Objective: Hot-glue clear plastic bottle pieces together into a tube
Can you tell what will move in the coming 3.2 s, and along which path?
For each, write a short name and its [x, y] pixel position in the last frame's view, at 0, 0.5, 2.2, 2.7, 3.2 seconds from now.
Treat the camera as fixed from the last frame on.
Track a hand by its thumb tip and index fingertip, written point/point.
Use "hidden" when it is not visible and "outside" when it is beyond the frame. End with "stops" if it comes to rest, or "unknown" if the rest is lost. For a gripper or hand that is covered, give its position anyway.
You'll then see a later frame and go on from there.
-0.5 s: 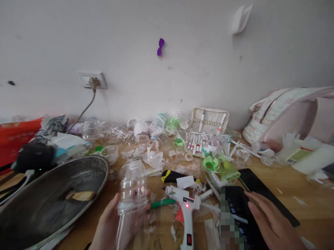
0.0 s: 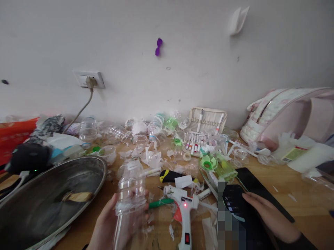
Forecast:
black smartphone with green edge: [242, 217] [250, 211] hidden hidden [244, 219]
right hand: [244, 191]/[240, 197] [252, 188]/[251, 185] unknown

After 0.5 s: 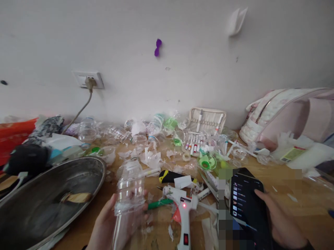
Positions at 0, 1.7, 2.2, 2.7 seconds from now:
black smartphone with green edge: [249, 210] hidden hidden [243, 219]

